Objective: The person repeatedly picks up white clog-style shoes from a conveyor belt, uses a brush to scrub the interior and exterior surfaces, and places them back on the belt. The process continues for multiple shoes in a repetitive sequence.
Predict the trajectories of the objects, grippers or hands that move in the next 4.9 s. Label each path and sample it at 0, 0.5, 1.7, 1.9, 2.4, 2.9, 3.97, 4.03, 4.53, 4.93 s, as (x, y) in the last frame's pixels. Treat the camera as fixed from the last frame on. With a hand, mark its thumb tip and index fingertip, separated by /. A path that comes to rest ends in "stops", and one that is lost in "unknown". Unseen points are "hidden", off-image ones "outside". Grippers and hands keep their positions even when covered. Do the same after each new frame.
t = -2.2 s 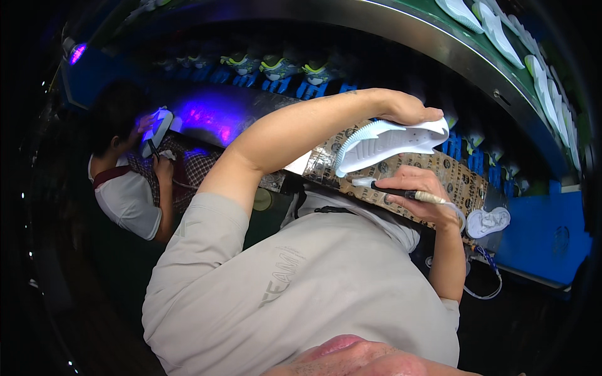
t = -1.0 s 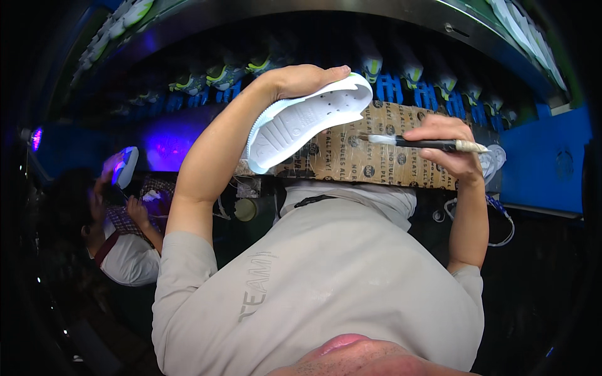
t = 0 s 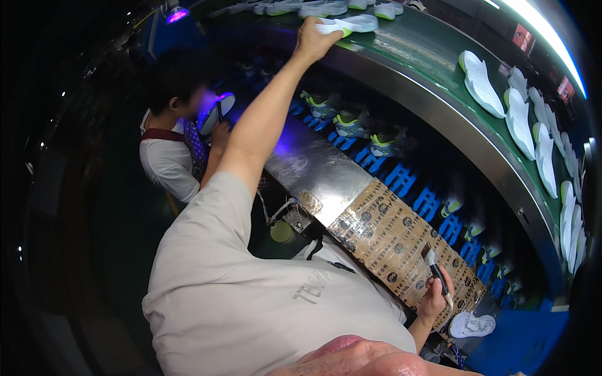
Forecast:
black-handled brush with tube: (437, 274) (437, 268) (413, 241) (416, 245) (419, 256) (424, 260) (438, 270) (440, 276) (445, 277) (420, 265)
white shoe sole: (346, 25) (388, 207) (393, 220) (397, 207) (423, 214) (411, 231) (383, 213) (381, 212) (441, 59) (452, 66)
left hand: (338, 32)/(318, 21) (359, 171)/(378, 173) (396, 182)/(418, 201) (398, 166)/(425, 190) (459, 182)/(461, 203) (460, 231)/(448, 233) (437, 220)/(422, 211) (435, 216)/(419, 210) (423, 16)/(418, 24) (460, 67)/(442, 50)
right hand: (437, 280)/(441, 267) (441, 269)/(438, 258) (413, 245)/(412, 232) (415, 249)/(412, 237) (405, 268)/(407, 250) (406, 268)/(409, 251) (428, 274)/(430, 259) (429, 281)/(432, 264) (440, 282)/(444, 269) (414, 266)/(419, 257)

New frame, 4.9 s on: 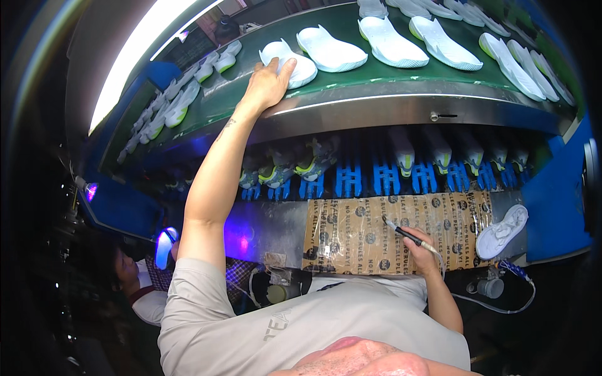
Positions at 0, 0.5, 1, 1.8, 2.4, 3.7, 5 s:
black-handled brush with tube: (409, 236) (406, 246) (405, 239) (420, 242) (375, 247) (370, 264) (417, 234)
white shoe sole: hidden (220, 57) (212, 66) (359, 248) (349, 221) (370, 217) (319, 235)
left hand: (290, 60)/(273, 59) (220, 70)/(198, 68) (207, 63)/(197, 73) (339, 219)/(378, 224) (324, 196)/(362, 193) (383, 205)/(375, 208) (297, 239)/(323, 232)
right hand: (404, 242)/(403, 231) (398, 249)/(398, 237) (400, 242)/(399, 230) (418, 245)/(412, 233) (366, 251)/(360, 239) (371, 272)/(356, 261) (411, 238)/(409, 227)

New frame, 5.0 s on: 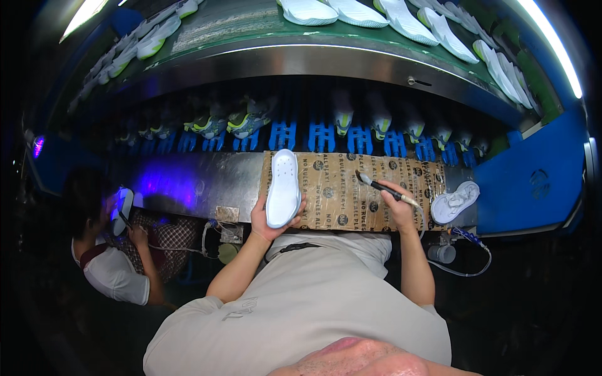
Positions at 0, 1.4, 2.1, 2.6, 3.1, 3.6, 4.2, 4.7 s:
black-handled brush with tube: (388, 191) (375, 196) (345, 183) (339, 175) (341, 181) (338, 199) (348, 198) (365, 195)
white shoe sole: (283, 188) outside stops
white shoe sole: (158, 38) (162, 53) (295, 193) (311, 183) (301, 163) (318, 151) (311, 177) (294, 178)
left hand: (266, 189)/(293, 183) (137, 73)/(137, 70) (270, 169)/(305, 174) (289, 162)/(318, 166) (272, 137)/(311, 136) (314, 108)/(339, 128) (348, 152)/(336, 159) (334, 156)/(315, 160)
right hand: (382, 194)/(380, 184) (371, 199)/(369, 191) (343, 180)/(337, 175) (341, 173)/(332, 165) (337, 185)/(329, 177) (331, 210)/(323, 196) (337, 212)/(326, 198) (357, 205)/(345, 191)

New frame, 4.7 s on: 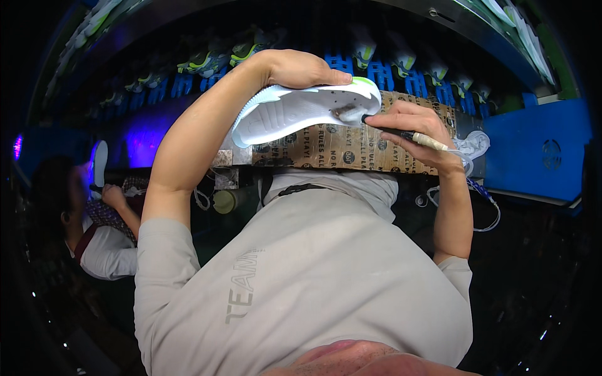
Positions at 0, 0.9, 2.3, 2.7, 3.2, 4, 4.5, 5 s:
black-handled brush with tube: (393, 129) (388, 124) (381, 117) (354, 125) (344, 119) (357, 142) (355, 127) (374, 135)
white shoe sole: (306, 109) outside stops
white shoe sole: hidden (116, 3) (197, 66) (292, 144) (298, 113) (328, 73) (331, 106) (312, 115)
left hand: (357, 83)/(329, 90) outside (140, 64)/(164, 34) (263, 113)/(302, 111) (266, 74)/(312, 68) (305, 14)/(360, 36) (378, 75)/(360, 90) (362, 86)/(342, 94)
right hand: (383, 140)/(371, 123) (386, 132)/(383, 118) (382, 118)/(378, 109) (352, 128)/(347, 116) (329, 129)/(324, 112) (348, 161)/(337, 141) (346, 146)/(332, 130) (363, 151)/(351, 137)

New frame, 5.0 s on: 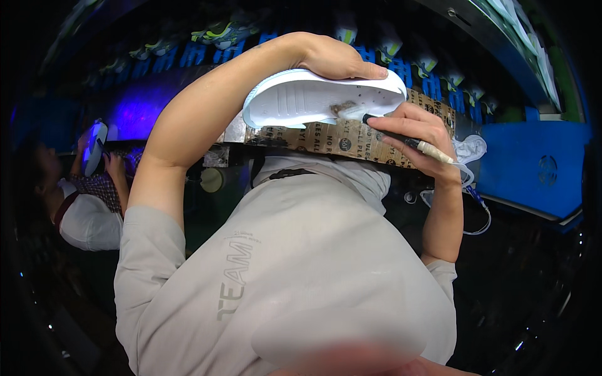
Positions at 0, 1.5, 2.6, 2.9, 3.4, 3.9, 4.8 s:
black-handled brush with tube: (397, 133) (376, 122) (373, 123) (372, 119) (392, 109) (336, 94) (346, 105)
white shoe sole: hidden hidden hidden hidden (256, 97) (299, 109) (302, 80)
left hand: (391, 79)/(359, 82) (306, 83)/(348, 89) unknown
right hand: (381, 148)/(373, 132) (373, 123)/(373, 115) (367, 124)/(368, 115) (365, 120)/(366, 109) (394, 108)/(386, 99) (336, 92)/(326, 86) (349, 107)/(336, 96)

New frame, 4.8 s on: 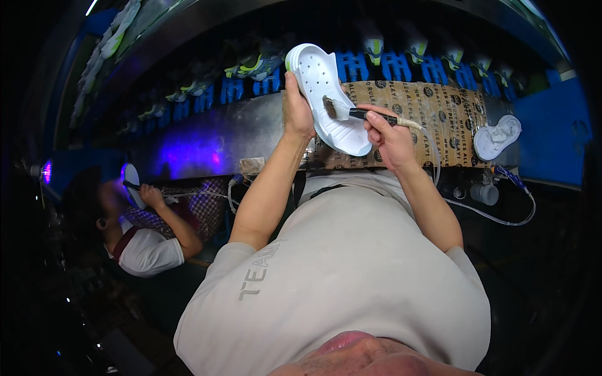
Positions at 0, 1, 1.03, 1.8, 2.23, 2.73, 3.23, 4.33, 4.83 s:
black-handled brush with tube: (370, 115) (382, 142) (380, 151) (416, 138) (448, 117) (420, 149) (404, 128) (354, 103) (354, 122)
white shoe sole: (327, 100) (350, 112) (350, 114) (321, 119) outside outside outside hidden hidden
white shoe sole: hidden hidden hidden hidden (99, 39) (122, 26) (121, 39) (325, 125) (318, 114)
left hand: (283, 73)/(329, 69) (394, 70)/(380, 84) (394, 72)/(379, 85) (371, 83)/(353, 88) outside (115, 50)/(96, 52) (108, 59)/(106, 60) (296, 101)/(322, 96) (282, 86)/(323, 81)
right hand: (372, 116)/(360, 108) (375, 154)/(362, 136) (376, 158)/(362, 142) (407, 151)/(393, 134) (447, 130)/(438, 111) (414, 154)/(410, 141) (404, 132)/(398, 119) (361, 104)/(348, 97) (360, 118)/(347, 111)

